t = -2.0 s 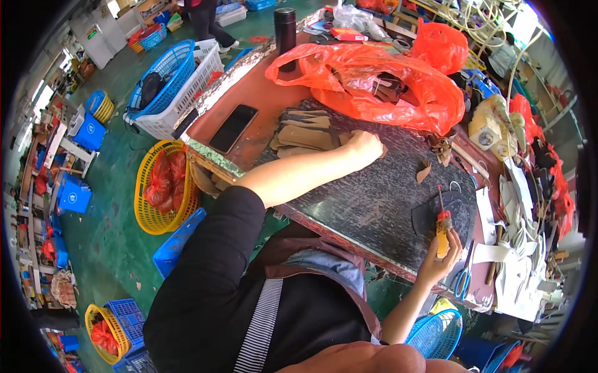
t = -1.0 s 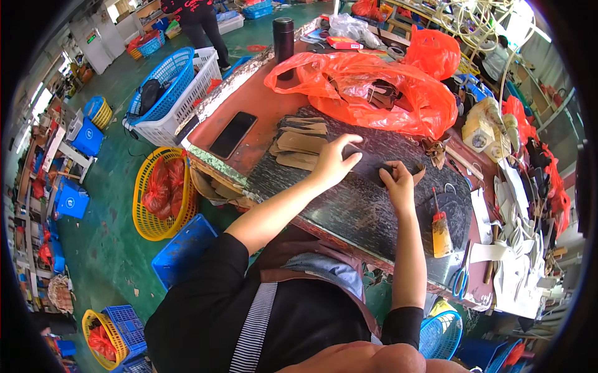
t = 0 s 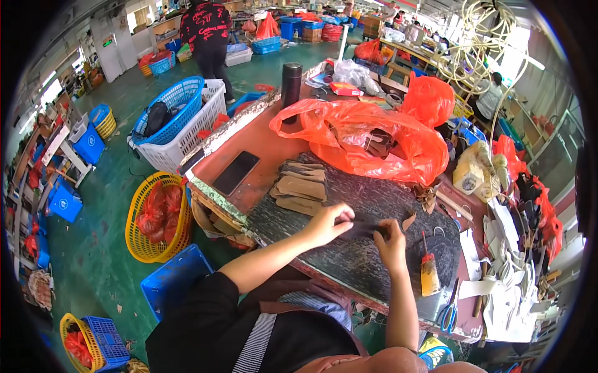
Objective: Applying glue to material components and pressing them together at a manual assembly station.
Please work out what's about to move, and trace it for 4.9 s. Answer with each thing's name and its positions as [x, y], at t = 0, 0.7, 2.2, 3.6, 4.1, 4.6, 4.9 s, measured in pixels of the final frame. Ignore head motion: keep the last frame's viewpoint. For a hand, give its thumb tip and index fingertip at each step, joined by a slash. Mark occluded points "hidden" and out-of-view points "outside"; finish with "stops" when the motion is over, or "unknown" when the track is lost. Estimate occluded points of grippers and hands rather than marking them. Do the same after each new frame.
yellow glue bottle with red nozzle: [429, 275] [429, 275] [429, 273] [392, 253] [390, 253] [390, 251] [394, 256]
dark slotted piece with tan back: [363, 228] [354, 251] [354, 252] [351, 248] stops
left hand: [349, 229]/[352, 219] [340, 255]/[342, 252] [339, 253]/[346, 249] [330, 265]/[339, 254] stops
right hand: [373, 239]/[379, 228] [356, 282]/[361, 264] [423, 284]/[440, 277] [384, 253]/[407, 241] [378, 251]/[404, 239] [376, 250]/[402, 238] unknown

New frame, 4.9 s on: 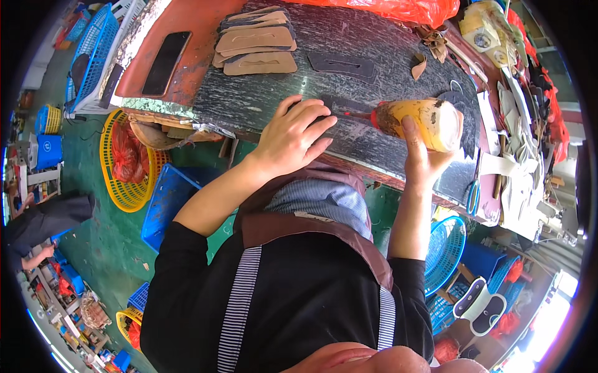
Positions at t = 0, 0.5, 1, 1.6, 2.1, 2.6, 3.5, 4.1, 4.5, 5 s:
yellow glue bottle with red nozzle: [416, 119] [427, 129] [439, 141] [423, 125] [432, 128] [440, 134] [459, 146] stops
dark slotted piece with tan back: [348, 109] [350, 111] [353, 112] [349, 111] [351, 112] [350, 111] [356, 112] [354, 115] stops
narrow tan strip: [419, 66] [419, 66] [419, 66] [419, 66] [419, 66] [419, 66] [419, 66] [415, 77] [383, 68] [399, 69]
left hand: [326, 139]/[332, 122] [328, 141]/[340, 120] [342, 155]/[352, 122] [336, 149]/[348, 122] [335, 150]/[347, 122] [338, 151]/[344, 124] [328, 121]/[341, 90] [332, 122]/[340, 94] [364, 78]/[361, 51] [393, 73]/[397, 60]

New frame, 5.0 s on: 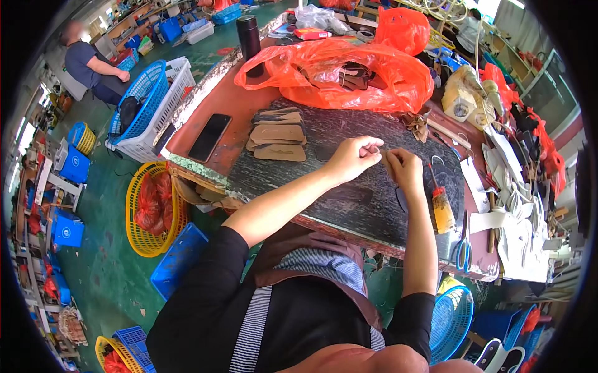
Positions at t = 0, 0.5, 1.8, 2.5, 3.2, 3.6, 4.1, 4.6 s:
yellow glue bottle with red nozzle: [443, 211] [443, 211] [443, 211] [443, 211] [445, 210] [448, 210] [469, 214] [464, 208]
dark slotted piece with tan back: [349, 194] [349, 194] [349, 194] [344, 196] [284, 125] [280, 129] stops
dark slotted piece with tan back: [325, 152] [325, 152] [325, 152] [325, 152] [325, 152] [332, 155] [339, 159] [343, 187]
narrow tan strip: [384, 155] [397, 156] [346, 193] [343, 192] [282, 124] stops
left hand: [377, 158]/[381, 147] [374, 158]/[377, 142] [331, 190]/[324, 190] [324, 202]/[330, 196] [272, 128]/[275, 121] [321, 160]/[320, 156] [321, 166]/[324, 163] [319, 196]/[327, 191]
right hand: [392, 157]/[390, 159] [402, 158]/[402, 154] [365, 195]/[369, 196] [336, 223]/[344, 196] [414, 214]/[431, 198] [440, 222]/[459, 214] [469, 226]/[474, 220] [474, 219]/[471, 208]

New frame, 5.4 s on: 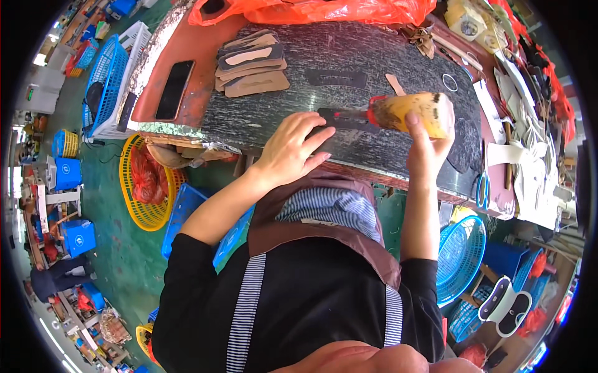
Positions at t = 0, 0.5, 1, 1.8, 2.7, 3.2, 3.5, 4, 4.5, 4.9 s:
yellow glue bottle with red nozzle: [413, 113] [399, 109] [401, 115] [429, 130] [399, 112] [405, 114] [435, 125] [469, 150] [459, 145] [464, 144]
narrow tan strip: [395, 87] [395, 87] [395, 87] [395, 87] [395, 87] [395, 87] [395, 87] [395, 87] [402, 97] [398, 99]
left hand: [324, 153]/[334, 131] [329, 154]/[333, 133] [329, 154]/[333, 134] [338, 161]/[343, 133] [336, 156]/[340, 134] [335, 157]/[342, 133] [335, 156]/[340, 133] [354, 124]/[357, 108] [399, 91]/[400, 89] [394, 92]/[393, 91]
right hand: [407, 114]/[430, 96] [385, 114]/[412, 94] [384, 118]/[413, 95] [417, 130]/[444, 113] [386, 114]/[413, 96] [394, 117]/[425, 100] [419, 122]/[447, 110] [471, 160]/[486, 158] [455, 152]/[468, 154] [400, 123]/[410, 107]

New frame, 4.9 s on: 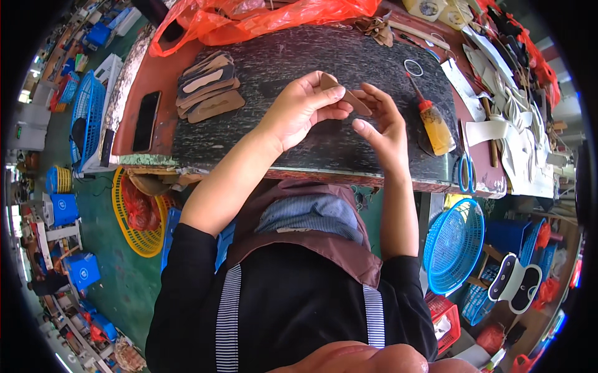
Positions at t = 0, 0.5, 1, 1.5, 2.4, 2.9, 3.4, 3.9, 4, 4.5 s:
yellow glue bottle with red nozzle: [435, 128] [435, 128] [435, 128] [435, 128] [434, 125] [437, 128] [444, 120] [450, 157] [444, 158] [439, 158]
dark slotted piece with tan back: [313, 127] [313, 127] [313, 127] [308, 127] [198, 66] [206, 85] stops
dark slotted piece with tan back: [284, 87] [284, 87] [284, 87] [284, 87] [284, 87] [284, 87] [294, 86] [319, 85] stops
narrow tan strip: [347, 95] [305, 117] [308, 126] [294, 125] hidden hidden hidden hidden hidden hidden
left hand: [340, 89]/[341, 88] [290, 116]/[286, 120] [290, 126]/[282, 126] [289, 142]/[293, 134] [175, 77]/[176, 65] [255, 96]/[259, 83] [267, 96]/[266, 94] [372, 102]/[375, 93] [383, 103]/[385, 96] [395, 102]/[394, 96]
right hand: [354, 119]/[364, 100] [333, 118]/[335, 117] [334, 126]/[339, 124] [308, 154]/[307, 135] [406, 138]/[416, 124] [436, 137]/[453, 129] [437, 137]/[455, 128] [445, 171]/[463, 156] [439, 172]/[457, 156] [436, 174]/[451, 157]

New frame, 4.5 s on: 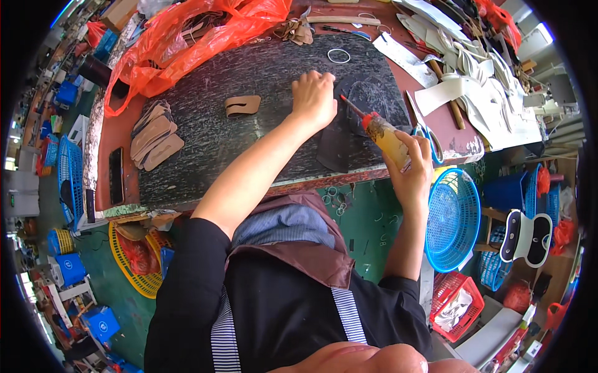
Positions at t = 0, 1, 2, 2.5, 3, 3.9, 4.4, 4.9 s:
yellow glue bottle with red nozzle: [388, 140] [419, 152] [342, 93] [277, 106] [261, 114] [241, 125] [259, 125] [277, 127]
dark slotted piece with tan back: [242, 105] [242, 105] [242, 141] [237, 144] [234, 140] [231, 142] [234, 141] [237, 141]
black rounded scrap pad: [355, 119] [349, 125] [314, 124] stops
left hand: [330, 97]/[327, 91] [328, 100]/[328, 94] [203, 157]/[215, 143] [224, 172]/[228, 158] [223, 169]/[227, 155] [224, 171]/[226, 156] [224, 172]/[226, 156] [236, 180]/[231, 152]
right hand: [388, 157]/[398, 135] [423, 165]/[434, 145] [355, 98]/[357, 82] [288, 110]/[303, 80] [259, 119]/[275, 93] [236, 136]/[251, 102] [249, 135]/[267, 99] [266, 136]/[283, 103]

